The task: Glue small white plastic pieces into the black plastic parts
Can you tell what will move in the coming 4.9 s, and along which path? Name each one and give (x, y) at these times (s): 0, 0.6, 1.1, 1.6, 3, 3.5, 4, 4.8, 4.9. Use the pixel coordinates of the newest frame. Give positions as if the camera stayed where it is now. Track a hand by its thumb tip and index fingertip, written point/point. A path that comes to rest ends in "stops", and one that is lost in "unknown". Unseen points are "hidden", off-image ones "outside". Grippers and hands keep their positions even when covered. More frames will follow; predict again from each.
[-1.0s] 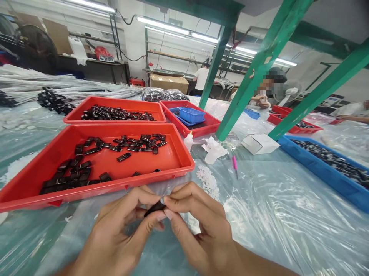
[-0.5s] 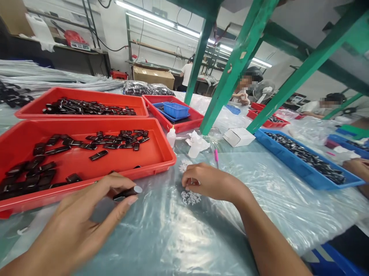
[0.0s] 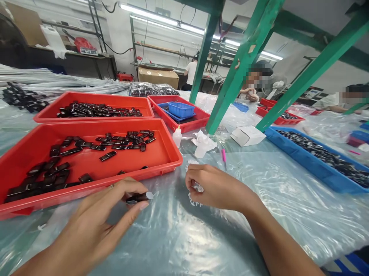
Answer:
black plastic shell: (137, 198) (147, 211) (150, 215) (150, 222) hidden hidden hidden hidden hidden
small white plastic end cap: (149, 195) (158, 209) (160, 214) (160, 223) hidden hidden hidden hidden hidden
left hand: (147, 188)/(146, 180) (152, 215)/(158, 206) (156, 217)/(157, 218) (158, 220)/(158, 225) unknown
right hand: (197, 192)/(194, 194) (157, 221)/(165, 214) (155, 221)/(163, 215) (156, 227)/(162, 219) unknown

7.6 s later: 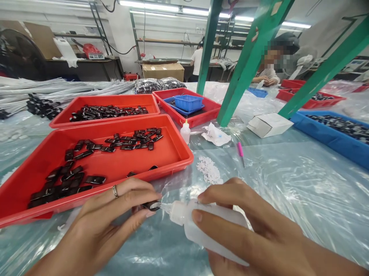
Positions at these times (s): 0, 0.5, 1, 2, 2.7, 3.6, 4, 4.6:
translucent glue squeeze bottle: (209, 225) (209, 226) (208, 227) (214, 165) (196, 193) hidden hidden (224, 201)
black plastic shell: (152, 205) (150, 207) (152, 208) (147, 204) (141, 194) (154, 207) stops
left hand: (150, 208)/(159, 199) (148, 209)/(155, 198) (150, 212)/(158, 198) (142, 208)/(149, 196) (140, 196)/(151, 188) (136, 209)/(158, 192) (137, 209)/(159, 192) (135, 208)/(156, 196)
right hand: (205, 234)/(190, 216) (211, 232)/(189, 220) (213, 235)/(188, 221) (214, 175)/(217, 155) (202, 202)/(193, 180) unknown

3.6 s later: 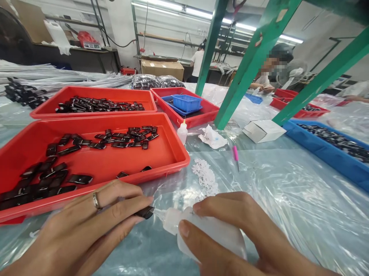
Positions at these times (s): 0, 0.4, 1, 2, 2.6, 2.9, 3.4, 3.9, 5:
translucent glue squeeze bottle: hidden hidden (223, 211) (212, 148) stops
black plastic shell: (145, 212) (147, 212) (144, 212) (103, 156) (115, 172) (132, 201) (131, 209) (135, 197) (153, 216)
small white plastic end cap: hidden hidden hidden hidden (122, 221) (135, 205) (139, 201) (145, 194) (165, 215)
left hand: (125, 213)/(152, 196) (126, 214)/(152, 196) (124, 212)/(149, 200) (102, 160)/(115, 151) (113, 178)/(124, 172) (132, 209)/(144, 196) (136, 211)/(145, 216) (139, 211)/(145, 193) (159, 228)/(165, 219)

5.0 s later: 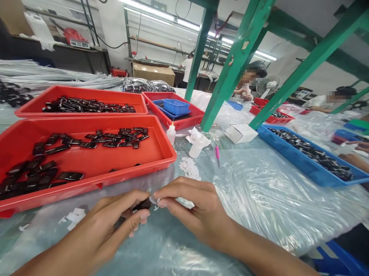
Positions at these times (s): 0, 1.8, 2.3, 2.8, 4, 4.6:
translucent glue squeeze bottle: (196, 148) (196, 148) (196, 148) (196, 148) (183, 166) (170, 183)
black plastic shell: (143, 204) hidden (309, 163) hidden hidden hidden

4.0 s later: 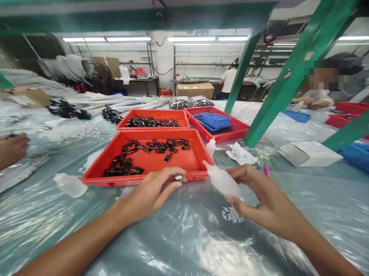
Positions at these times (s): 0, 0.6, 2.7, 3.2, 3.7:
translucent glue squeeze bottle: (224, 182) (212, 195) hidden hidden hidden
black plastic shell: (178, 178) (175, 182) (180, 196) stops
left hand: (177, 184)/(182, 177) (178, 186)/(182, 179) (179, 198)/(184, 191) stops
right hand: (225, 190)/(226, 183) (217, 205)/(211, 188) unknown

